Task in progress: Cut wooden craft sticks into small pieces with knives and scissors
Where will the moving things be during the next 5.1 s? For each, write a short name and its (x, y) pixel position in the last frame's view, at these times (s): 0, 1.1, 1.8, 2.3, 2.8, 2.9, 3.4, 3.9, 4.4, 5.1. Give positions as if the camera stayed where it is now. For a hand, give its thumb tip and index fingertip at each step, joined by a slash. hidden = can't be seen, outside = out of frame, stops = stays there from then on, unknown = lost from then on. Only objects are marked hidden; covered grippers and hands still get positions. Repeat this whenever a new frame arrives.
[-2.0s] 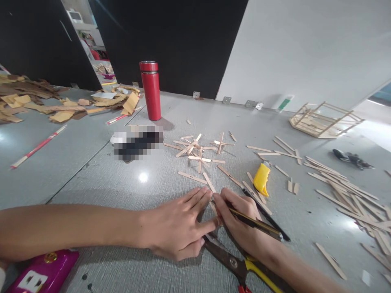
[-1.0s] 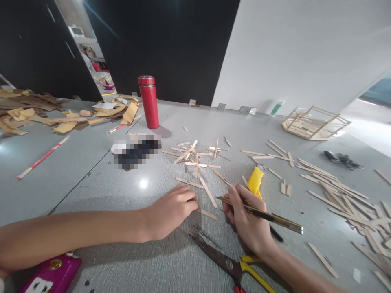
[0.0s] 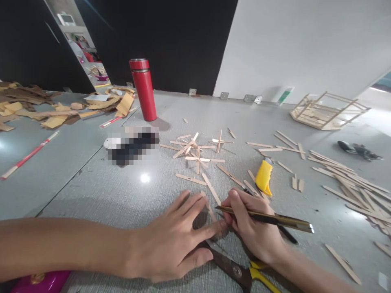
slim gold and black craft knife: (266, 218) (258, 222) (247, 200) (245, 200) (241, 196) (241, 195) (240, 201) (250, 179) (241, 166) (239, 169)
wooden craft stick with score marks: (211, 213) (214, 218) (214, 217) (215, 221) (215, 220) (215, 220) (215, 221) (206, 219) (194, 190) (195, 190)
left hand: (208, 253)/(226, 224) (207, 252)/(223, 227) (204, 245)/(221, 227) (203, 245)/(222, 228) (204, 243)/(222, 228) (203, 243)/(223, 227) (203, 243)/(224, 227) (210, 235)/(208, 209) (206, 205)/(195, 199) (204, 203)/(197, 192)
right hand: (226, 191)/(228, 218) (218, 196)/(229, 219) (212, 188)/(221, 213) (226, 186)/(230, 199) (241, 191)/(249, 198) (238, 191)/(247, 199) (245, 199)/(248, 204) (260, 177)/(259, 180) (248, 171)/(243, 171) (245, 171)/(242, 171)

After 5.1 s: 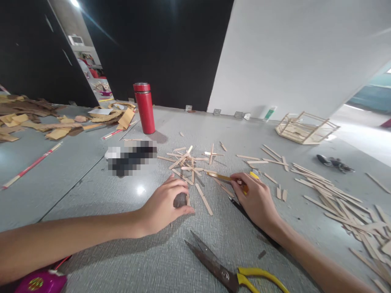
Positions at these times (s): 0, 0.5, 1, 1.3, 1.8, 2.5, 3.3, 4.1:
slim gold and black craft knife: (228, 179) (227, 179) (226, 179) (226, 179) (227, 179) (226, 178) (242, 178) (243, 196)
wooden craft stick with score marks: (188, 199) (188, 198) (188, 199) (185, 199) (187, 192) (212, 225) (198, 213) (197, 219)
left hand: (196, 210)/(190, 200) (192, 209)/(188, 200) (193, 210)/(189, 199) (192, 208)/(185, 206) (177, 198)/(186, 190) (197, 226)/(209, 222) (184, 212)/(198, 218) (186, 219)/(202, 220)
right hand: (233, 181)/(231, 181) (233, 181)/(230, 180) (233, 181)/(230, 181) (233, 181)/(230, 181) (233, 181)/(231, 182) (232, 181)/(230, 181) (238, 177)/(239, 180) (230, 185)/(224, 194)

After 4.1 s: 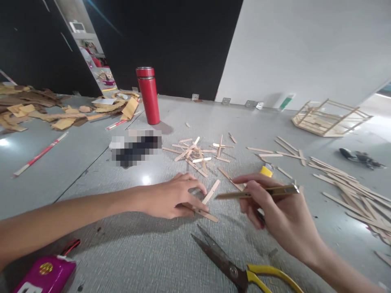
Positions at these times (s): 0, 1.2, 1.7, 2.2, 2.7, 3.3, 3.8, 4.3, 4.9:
slim gold and black craft knife: (259, 193) (289, 234) (258, 217) (246, 211) (244, 212) (244, 213) (240, 212) (241, 206) (237, 213)
wooden craft stick with score marks: (205, 214) (218, 214) (208, 210) (207, 213) stops
left hand: (192, 213)/(210, 215) (216, 214)/(216, 218) (200, 209)/(205, 214) (202, 215)/(205, 217) (204, 217)/(204, 221) stops
right hand: (244, 181)/(236, 190) (228, 208)/(232, 223) (217, 198)/(221, 214) (211, 194)/(219, 218) (210, 195)/(219, 218) (211, 197)/(218, 218) (207, 201)/(223, 217) (207, 196)/(218, 218) (206, 202)/(222, 217)

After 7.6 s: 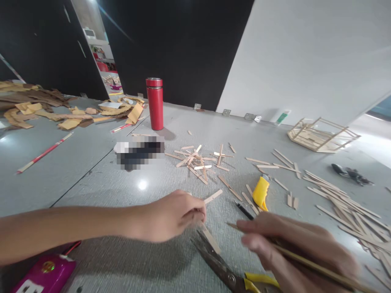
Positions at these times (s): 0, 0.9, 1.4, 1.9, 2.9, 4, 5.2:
slim gold and black craft knife: (290, 256) (251, 213) (229, 225) (226, 224) (226, 225) (240, 222) (234, 223)
wooden craft stick with score marks: (210, 238) (211, 224) (215, 226) stops
left hand: (205, 213)/(200, 225) (209, 249)/(216, 237) (206, 260)/(220, 245) (204, 258)/(219, 245) (202, 254)/(218, 246) stops
right hand: (238, 223)/(234, 236) (236, 201)/(237, 197) (247, 229)/(236, 240) (246, 231)/(229, 239) (250, 233)/(229, 238) (240, 226)/(224, 222) (241, 229)/(241, 240)

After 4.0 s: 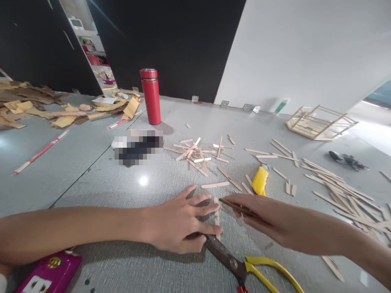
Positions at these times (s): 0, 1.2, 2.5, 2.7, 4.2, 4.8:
slim gold and black craft knife: (241, 210) (235, 212) (228, 213) hidden (225, 215) (254, 215)
right hand: (241, 214)/(226, 212) (242, 217)/(242, 228) (246, 213)/(244, 225) unknown

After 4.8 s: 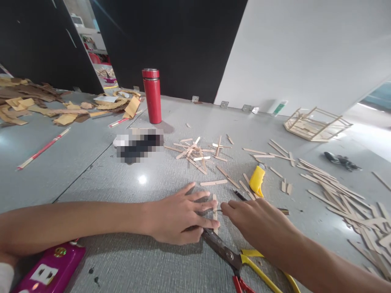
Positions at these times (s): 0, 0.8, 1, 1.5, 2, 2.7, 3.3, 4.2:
slim gold and black craft knife: (250, 211) (221, 207) (247, 199) (247, 201) (247, 202) (251, 208) (252, 210) (249, 209)
right hand: (245, 221)/(235, 224) (240, 205)/(235, 214) (237, 209)/(231, 215) (239, 206)/(234, 214) (234, 208)/(228, 214) (239, 214)/(230, 218) (239, 215)/(230, 222) (245, 216)/(239, 225)

